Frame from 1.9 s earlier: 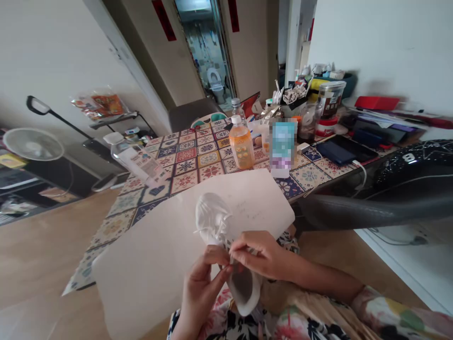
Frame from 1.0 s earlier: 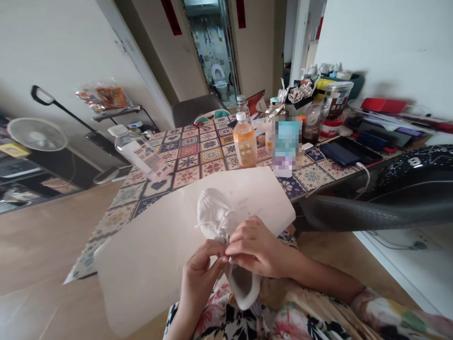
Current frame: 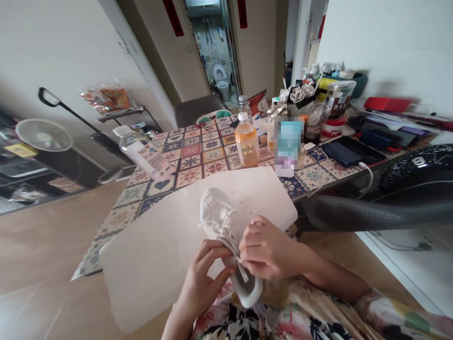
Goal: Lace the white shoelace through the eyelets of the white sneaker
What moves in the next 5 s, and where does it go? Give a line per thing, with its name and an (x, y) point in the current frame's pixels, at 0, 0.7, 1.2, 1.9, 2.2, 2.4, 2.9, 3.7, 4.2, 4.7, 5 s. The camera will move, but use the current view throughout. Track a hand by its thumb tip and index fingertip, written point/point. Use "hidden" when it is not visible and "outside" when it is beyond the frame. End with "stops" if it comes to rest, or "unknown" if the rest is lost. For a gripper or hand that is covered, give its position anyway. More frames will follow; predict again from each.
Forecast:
white shoelace: (233, 249) (239, 251) (246, 258) (238, 255) (232, 255) (234, 255) (237, 269) (236, 268) (239, 268) (234, 266) (235, 266)
left hand: (231, 262)/(231, 260) (231, 265)/(234, 271) (233, 275)/(232, 283) (175, 325)/(181, 338) (231, 274)/(229, 249) (235, 270)/(231, 263) (234, 282)/(229, 285) (239, 288)/(232, 291) (245, 286)/(246, 288) (234, 277)/(232, 282) (233, 273)/(236, 276)
right hand: (242, 264)/(247, 268) (243, 262)/(244, 263) (243, 275)/(246, 276) (282, 213)/(277, 221) (242, 271)/(236, 274) (240, 280)/(236, 274) (249, 307)/(242, 285) (238, 288)/(241, 280) (250, 279)/(255, 273) (232, 288)/(239, 273) (239, 290)/(239, 279)

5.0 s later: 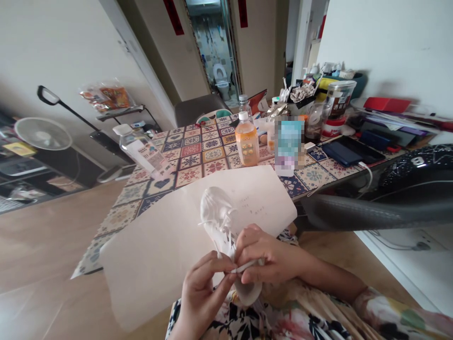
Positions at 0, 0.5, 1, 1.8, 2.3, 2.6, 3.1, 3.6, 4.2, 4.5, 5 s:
white shoelace: (235, 264) (233, 253) (234, 251) (235, 254) (232, 250) (233, 253) (233, 249) (233, 249) (231, 244) (229, 253) (228, 253)
left hand: (234, 271)/(236, 274) (229, 264)/(228, 273) (178, 249)/(175, 259) (216, 279)/(218, 284) (224, 262)/(231, 267) (237, 264)/(231, 266) (238, 259)/(233, 264) (235, 258)/(233, 256) (234, 256)/(228, 260) (226, 249)/(219, 250) (219, 245)/(209, 238)
right hand: (239, 288)/(239, 277) (240, 276)/(245, 275) (263, 233)/(276, 235) (256, 263)/(264, 258) (244, 251)/(241, 252) (234, 253)/(236, 253) (236, 250)/(240, 255) (238, 257)/(237, 256) (237, 261)/(233, 264) (237, 278)/(244, 276) (238, 273)/(244, 272)

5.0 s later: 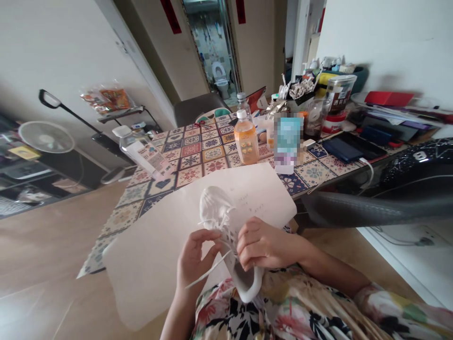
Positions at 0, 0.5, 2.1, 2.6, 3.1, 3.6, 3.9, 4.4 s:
white shoelace: (228, 251) (234, 256) (237, 252) (236, 258) (236, 260) (239, 264) (235, 251) (234, 252)
left hand: (219, 244)/(210, 237) (234, 258)/(234, 257) (194, 303)/(202, 311) (240, 269)/(238, 275) (234, 271)/(234, 275) (237, 270)/(235, 272) (207, 258)/(204, 265) (203, 258)/(209, 257)
right hand: (238, 271)/(244, 270) outside/(284, 330) (283, 218)/(273, 226) (247, 273)/(244, 273) (247, 267)/(243, 271) (249, 276)/(238, 275) (275, 240)/(275, 246) (262, 259)/(271, 262)

